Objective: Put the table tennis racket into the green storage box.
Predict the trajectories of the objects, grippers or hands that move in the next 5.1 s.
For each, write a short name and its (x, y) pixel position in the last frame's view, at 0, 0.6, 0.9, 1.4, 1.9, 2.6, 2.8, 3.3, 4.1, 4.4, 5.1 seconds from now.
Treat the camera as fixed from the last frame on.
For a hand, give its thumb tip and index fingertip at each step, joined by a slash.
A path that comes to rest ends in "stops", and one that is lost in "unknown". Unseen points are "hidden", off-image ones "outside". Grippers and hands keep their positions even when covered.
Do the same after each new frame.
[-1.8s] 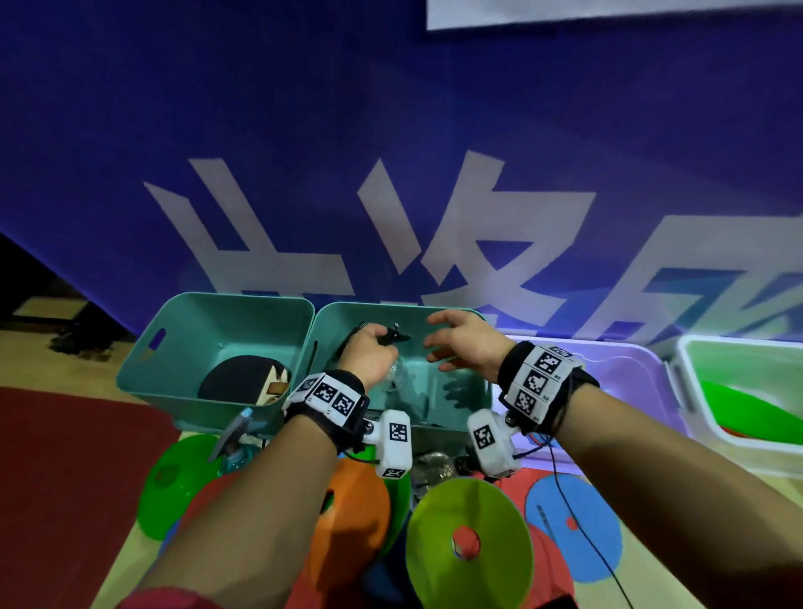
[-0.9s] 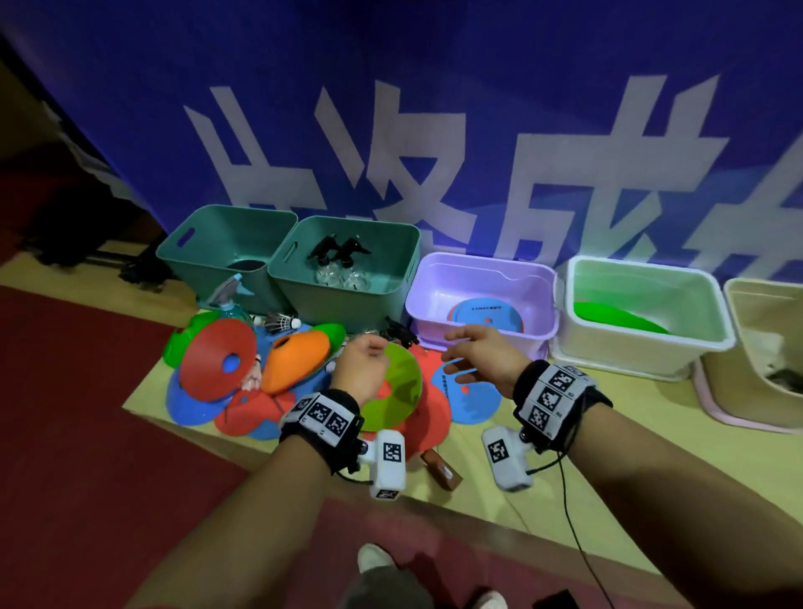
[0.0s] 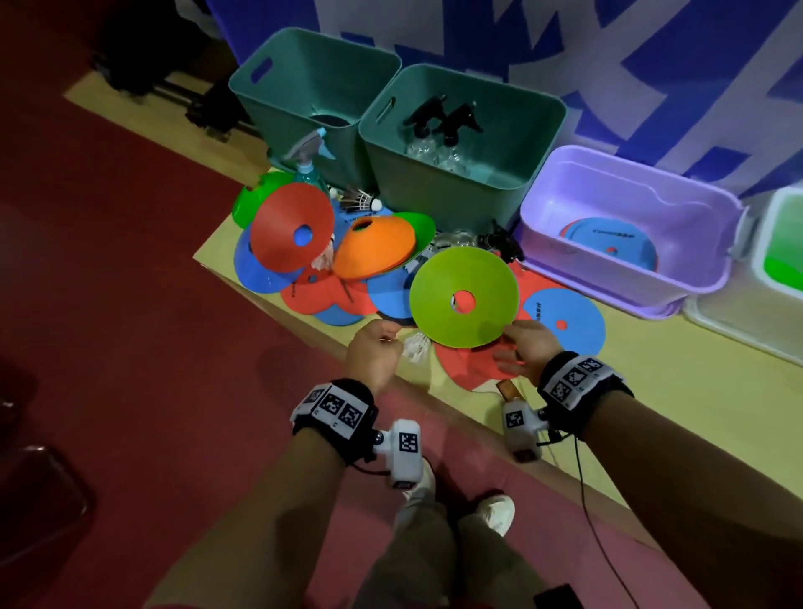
yellow-green saucer cone: (463, 298) (461, 292) (544, 301) (611, 346) (611, 338) outside outside outside (780, 293) (783, 294) outside
flat red disc: (482, 354) (482, 354) (482, 354) (482, 354) (512, 340) (678, 274) (735, 262) (779, 236) (703, 230) (700, 235) (689, 226)
left hand: (393, 343)/(400, 331) (395, 331)/(402, 320) (445, 319)/(452, 313) (474, 333)/(479, 326) (485, 323)/(500, 311) (663, 236)/(691, 235) (733, 221)/(769, 218) (784, 214)/outside (730, 209)/(739, 200) (722, 207)/(740, 202) (706, 190)/(713, 189)
right hand: (498, 331)/(500, 334) (509, 330)/(504, 316) (583, 353)/(583, 338) (642, 405)/(641, 389) (646, 397)/(643, 380) outside outside outside outside outside (801, 257)/(793, 247)

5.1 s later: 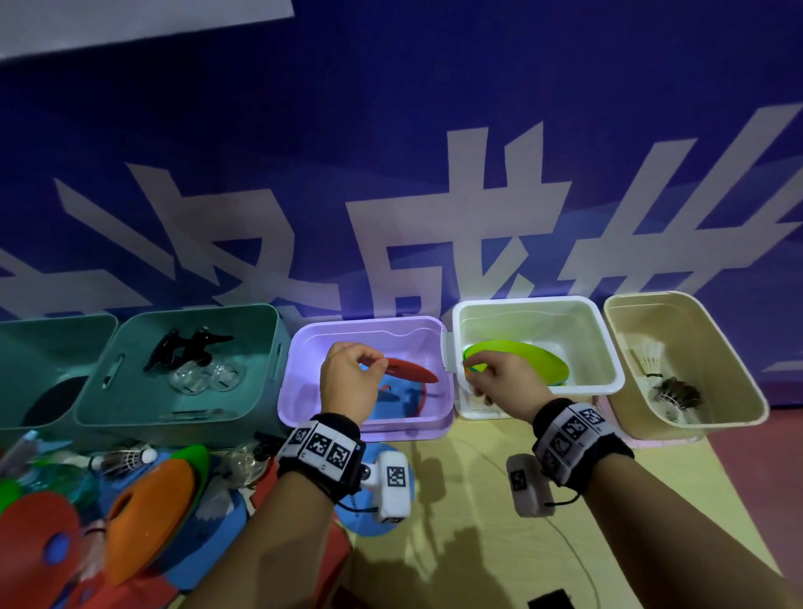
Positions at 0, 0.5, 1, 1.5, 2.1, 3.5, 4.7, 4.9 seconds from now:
flat red disc: (405, 369) (374, 373) (379, 376) (381, 387) stops
red and blue flat disc pair: (373, 485) (373, 485) (373, 485) (373, 485) (373, 485) (373, 485) (377, 454) (380, 453)
left hand: (381, 361)/(383, 360) (350, 387)/(354, 384) (351, 393)/(364, 389) (334, 392)/(345, 381) (280, 519)/(295, 502) (234, 559)/(241, 541) (258, 478)/(270, 463) (260, 473)/(277, 454)
right hand: (470, 376)/(463, 370) (409, 378)/(399, 381) (399, 391)/(402, 391) (395, 400)/(396, 376) (394, 465)/(383, 450) (322, 519)/(331, 478) (333, 485)/(340, 474) (335, 482)/(348, 471)

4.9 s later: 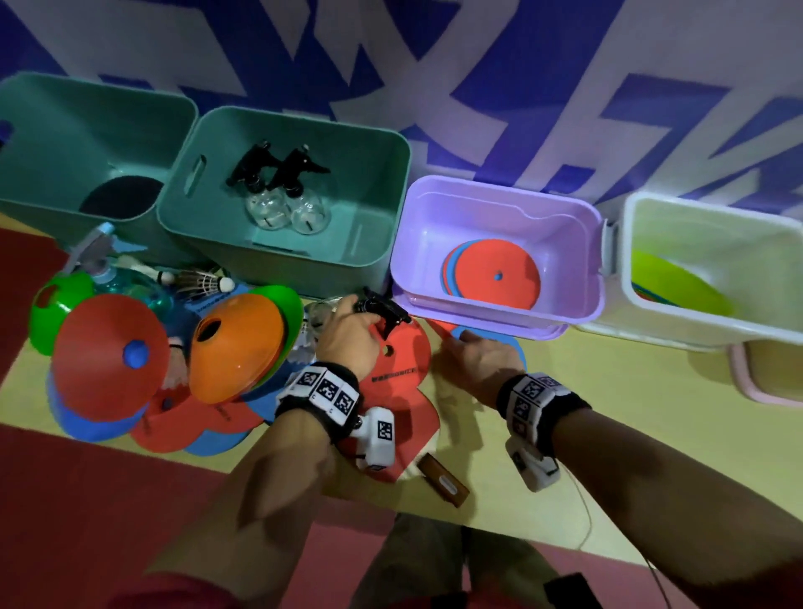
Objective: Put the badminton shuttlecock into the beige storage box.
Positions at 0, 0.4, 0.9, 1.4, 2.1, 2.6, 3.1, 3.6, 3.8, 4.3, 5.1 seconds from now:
red and blue flat disc pair: (479, 342) (466, 331) (480, 331) (501, 239) (524, 260) (564, 216) (510, 263) (489, 266) (490, 269) (498, 256) (498, 256)
clear spray bottle with black trigger: (351, 314) (344, 312) (352, 298) (392, 280) (447, 233) (432, 174) (413, 152) (410, 143) (412, 146) (363, 130) (315, 169)
left hand: (363, 332)/(379, 316) (348, 338)/(370, 313) (352, 332)/(363, 297) (431, 334)/(412, 283) (517, 266)/(462, 227) (435, 174)/(447, 158) (400, 140)/(410, 129) (405, 125)/(394, 73) (408, 129)/(383, 48) (365, 125)/(347, 78) (312, 167)/(306, 151)
right hand: (441, 359)/(449, 351) (465, 368)/(445, 315) (517, 327)/(498, 283) (574, 264)/(575, 211) (595, 297)/(585, 277) (613, 255)/(639, 229) (556, 288)/(557, 257) (529, 264)/(526, 246) (532, 269)/(537, 251) (474, 188)/(488, 160) (320, 152)/(321, 125)

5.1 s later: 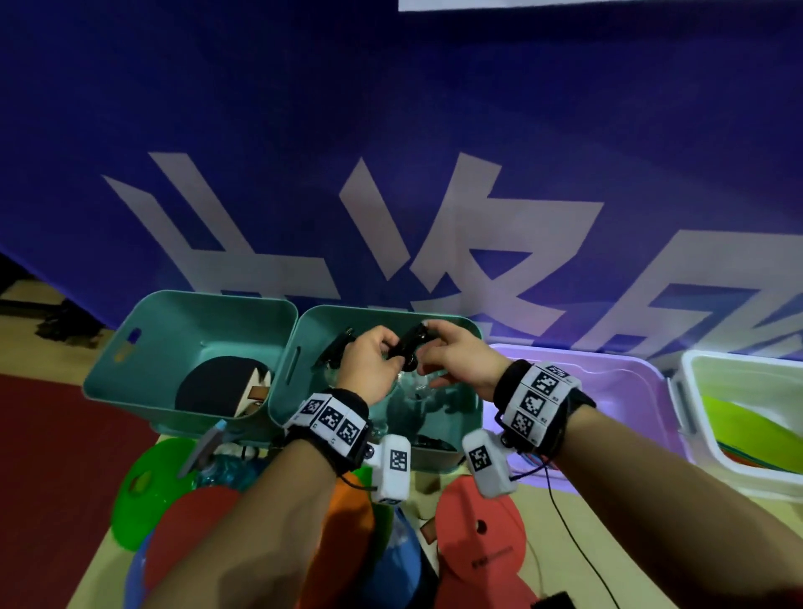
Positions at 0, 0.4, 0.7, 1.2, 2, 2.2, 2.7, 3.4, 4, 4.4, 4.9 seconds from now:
flat red disc: (481, 526) (481, 526) (481, 526) (481, 526) (481, 526) (481, 526) (481, 526) (481, 526) (488, 535) (488, 545) (454, 561)
left hand: (405, 362)/(402, 351) (408, 364)/(410, 351) (405, 364)/(408, 350) (413, 365)/(409, 347) (439, 458)/(451, 444) (447, 544)/(456, 528) outside/(448, 598) (476, 593)/(473, 564) (494, 578)/(473, 540) (486, 584)/(476, 538) (436, 594)/(438, 558)
right hand: (419, 356)/(415, 331) (420, 352)/(416, 346) (415, 349)/(415, 339) (418, 354)/(414, 345) (510, 485)/(493, 459) (532, 556)/(515, 529) outside/(539, 581) (576, 593)/(565, 578) outside/(567, 596) outside outside

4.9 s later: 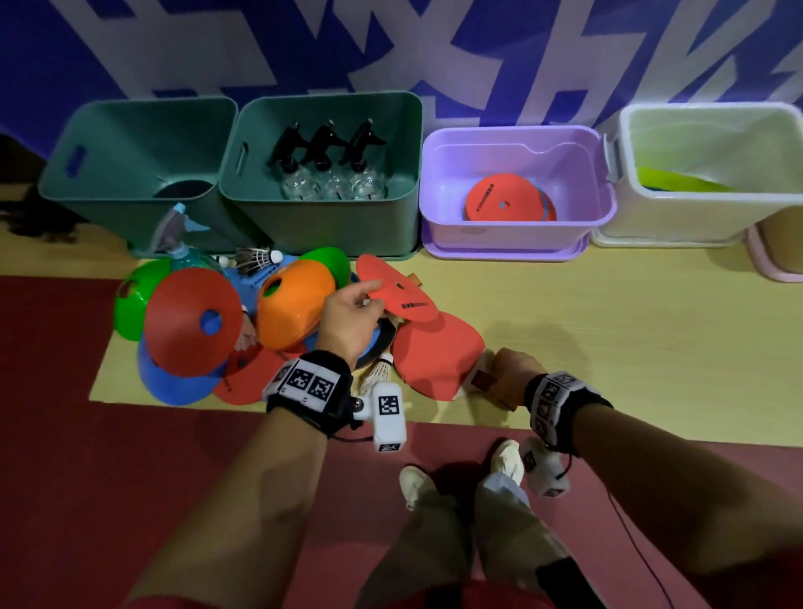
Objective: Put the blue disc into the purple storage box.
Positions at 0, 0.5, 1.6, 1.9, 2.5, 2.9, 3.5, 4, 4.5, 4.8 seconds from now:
flat red disc: (398, 288) (396, 292) (500, 189) (550, 151) (529, 178) (520, 200) stops
red and black table tennis racket: (439, 355) (441, 351) (615, 186) (671, 118) (643, 104) (621, 131) (579, 121) (349, 183) (159, 257) (113, 207)
left hand: (379, 300)/(381, 280) (378, 306)/(381, 284) (494, 148)/(488, 148) (546, 106)/(544, 108) (538, 160)/(547, 150) (529, 200)/(531, 188) (514, 172)/(515, 150) (300, 236)/(267, 162) (105, 310)/(66, 258) (49, 254)/(37, 212)
right hand: (478, 385)/(496, 377) (495, 382)/(501, 372) (683, 252)/(691, 263) (767, 152)/(744, 189) (731, 125)/(733, 151) (704, 150)/(713, 170) (667, 163)/(688, 173) (427, 241)/(445, 244) (211, 290)/(232, 279) (168, 223)/(190, 210)

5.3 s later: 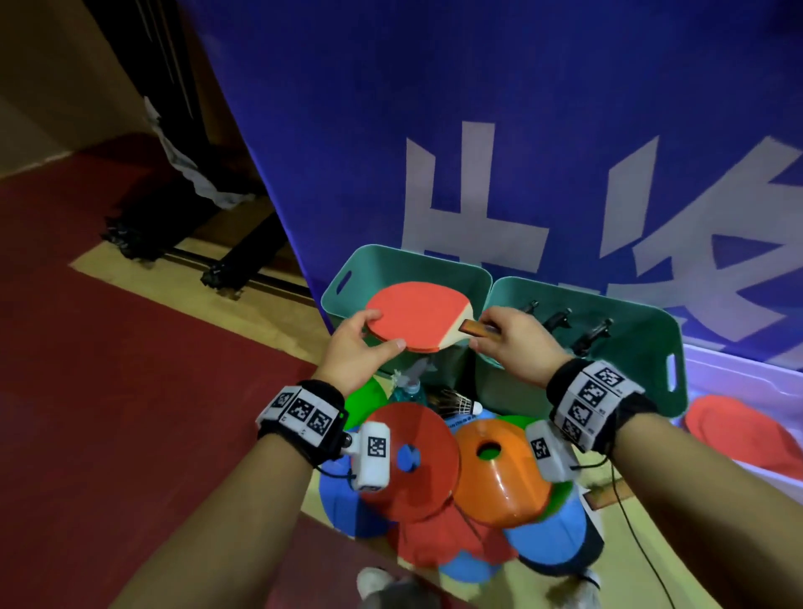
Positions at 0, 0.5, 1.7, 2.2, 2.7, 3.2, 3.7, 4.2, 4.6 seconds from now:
red and black table tennis racket: (418, 316) (400, 284) (387, 304) (381, 310) (391, 314) (414, 330) stops
left hand: (403, 344)/(383, 317) (388, 306)/(374, 283) (379, 323)/(379, 312) (380, 324)/(380, 316) (381, 315)/(383, 308) (405, 312)/(413, 301) (542, 461)/(554, 442) (590, 596)/(594, 572) (555, 591)/(552, 555)
right hand: (470, 341)/(479, 332) (452, 308)/(451, 303) (431, 311)/(427, 314) (423, 322)/(419, 318) (438, 321)/(431, 318) (478, 308)/(471, 297) (668, 475)/(653, 456) outside outside

